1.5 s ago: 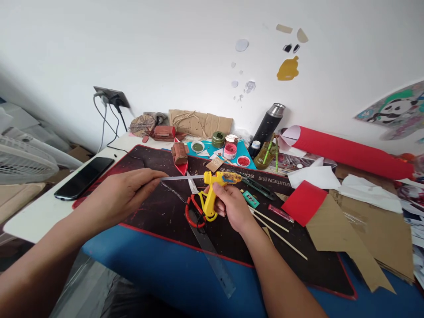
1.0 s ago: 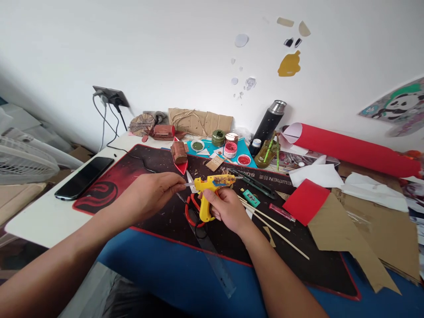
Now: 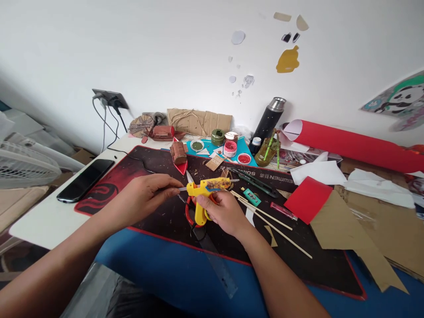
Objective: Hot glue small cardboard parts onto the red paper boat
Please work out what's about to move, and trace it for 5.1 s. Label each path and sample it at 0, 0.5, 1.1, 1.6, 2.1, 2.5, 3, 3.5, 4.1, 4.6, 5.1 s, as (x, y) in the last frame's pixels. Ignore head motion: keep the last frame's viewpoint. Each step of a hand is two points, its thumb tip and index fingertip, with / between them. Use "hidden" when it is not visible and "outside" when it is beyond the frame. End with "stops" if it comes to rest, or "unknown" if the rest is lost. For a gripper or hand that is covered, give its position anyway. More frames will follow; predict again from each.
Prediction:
yellow hot glue gun: (202, 191) (204, 190) (206, 188) (203, 191) (201, 195) (203, 191) (204, 183) (206, 183) (205, 184) (188, 174) (170, 141)
long translucent glue stick: (182, 189) (187, 187) (188, 184) (182, 186) (180, 191) (185, 186) (184, 179) (189, 177) (161, 183) (151, 175) (141, 153)
left hand: (181, 189)/(183, 190) (184, 184)/(186, 190) (185, 181)/(188, 187) (180, 186)/(183, 186) (176, 186)/(180, 191) (182, 184)/(184, 187) (182, 179)/(183, 180) (187, 176)/(188, 177) (205, 197)/(209, 199) (192, 183)/(196, 184) (177, 144)/(181, 147)
right hand: (196, 196)/(200, 209) (196, 195)/(206, 210) (198, 192)/(208, 209) (193, 197)/(189, 196) (189, 204)/(188, 206) (192, 199)/(189, 199) (199, 190)/(192, 199) (200, 189)/(203, 204) (202, 189)/(204, 203) (207, 184)/(201, 198) (216, 184)/(214, 187)

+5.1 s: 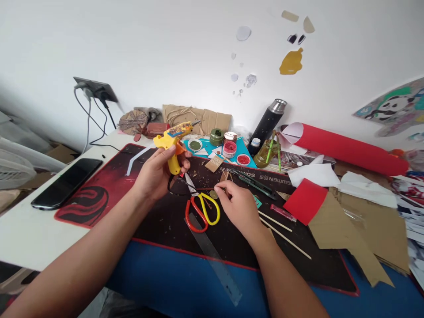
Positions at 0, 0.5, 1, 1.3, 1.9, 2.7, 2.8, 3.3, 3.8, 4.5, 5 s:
yellow hot glue gun: (170, 141) (168, 148) (169, 150) (169, 151) (182, 162) (184, 164) (185, 164) (184, 161) (186, 164) (188, 166) (187, 168)
long translucent glue stick: (138, 155) (136, 159) (133, 160) (131, 160) (139, 162) (143, 162) (144, 163) (148, 165) stops
small thin brown cardboard strip: hidden hidden hidden hidden (203, 183) (196, 188) (197, 188) (216, 180) (221, 177) (223, 176) (234, 170)
left hand: (179, 145)/(182, 148) (179, 153)/(182, 154) (181, 156)/(182, 158) (182, 158)/(183, 160) (201, 179)/(200, 178) (204, 184)/(197, 181) (203, 180)/(197, 180) (200, 172)/(199, 174) (202, 174)/(200, 177) (205, 176)/(201, 183) (206, 180)/(195, 189)
right hand: (217, 187)/(215, 190) (210, 201)/(210, 202) (210, 203)/(211, 204) (210, 203)/(210, 204) (202, 185)/(206, 189) (195, 186)/(198, 191) (197, 186)/(201, 191) (220, 176)/(219, 180) (224, 174)/(223, 178) (227, 174)/(225, 177) (241, 169)/(238, 172)

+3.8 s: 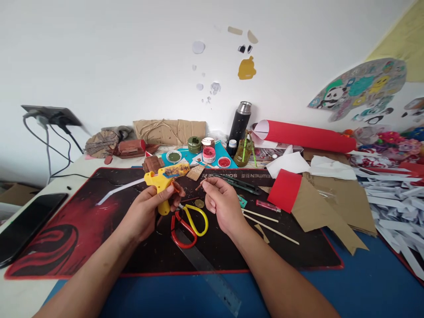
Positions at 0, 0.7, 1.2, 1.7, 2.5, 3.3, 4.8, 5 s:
yellow hot glue gun: (161, 179) (163, 180) (163, 183) (167, 185) (168, 185) (169, 186) (164, 188) (163, 188)
long translucent glue stick: (120, 189) (120, 188) (119, 188) (126, 187) (127, 186) (128, 187) (96, 196) (94, 198)
small thin brown cardboard strip: (200, 185) (202, 183) (212, 175) (212, 175) (213, 176) (213, 176) (208, 179) (208, 179)
left hand: (178, 187)/(180, 189) (181, 188)/(182, 195) (183, 191)/(176, 203) (185, 191)/(175, 211) (184, 191)/(174, 212) (187, 192)/(174, 213) (182, 194)/(175, 198) (181, 194)/(175, 197)
right hand: (202, 182)/(204, 185) (205, 180)/(205, 183) (216, 173)/(216, 177) (219, 172)/(218, 176) (217, 173)/(217, 177) (217, 172)/(217, 177) (212, 175)/(211, 179) (212, 174)/(211, 179)

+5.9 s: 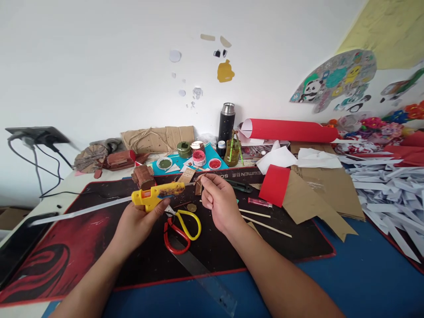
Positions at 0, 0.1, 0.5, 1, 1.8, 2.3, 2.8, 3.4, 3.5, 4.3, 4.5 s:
long translucent glue stick: (83, 211) (99, 203) (112, 199) (119, 198) (122, 197) (118, 197) (115, 198) (103, 205) (102, 205) (98, 206) (97, 207)
left hand: (170, 200)/(163, 208) (173, 199)/(163, 214) (171, 197)/(165, 219) (173, 197)/(166, 220) (176, 197)/(167, 220) (172, 196)/(165, 219) (172, 197)/(165, 220) (178, 204)/(167, 215) (177, 204)/(167, 214) (172, 201)/(162, 215) (172, 200)/(162, 216)

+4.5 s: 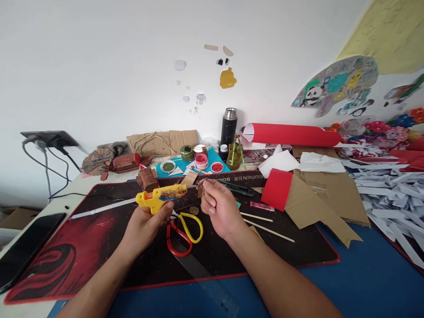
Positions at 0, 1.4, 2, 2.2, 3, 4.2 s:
yellow hot glue gun: (156, 198) (155, 199) (145, 201) (130, 220) (124, 233) (117, 226)
long translucent glue stick: (104, 208) (98, 210) (85, 208) (62, 232) hidden (92, 222)
small thin brown cardboard strip: (200, 185) (201, 184) (206, 182) (202, 185) (194, 191) (155, 185)
left hand: (175, 203)/(165, 219) (175, 204)/(164, 215) (159, 206)/(150, 225) (143, 226)/(137, 239) (118, 230)/(112, 240) unknown
right hand: (203, 181)/(205, 186) (203, 181)/(206, 184) (207, 178)/(208, 182) (203, 181)/(205, 185) (193, 189)/(197, 192) (156, 183)/(160, 186)

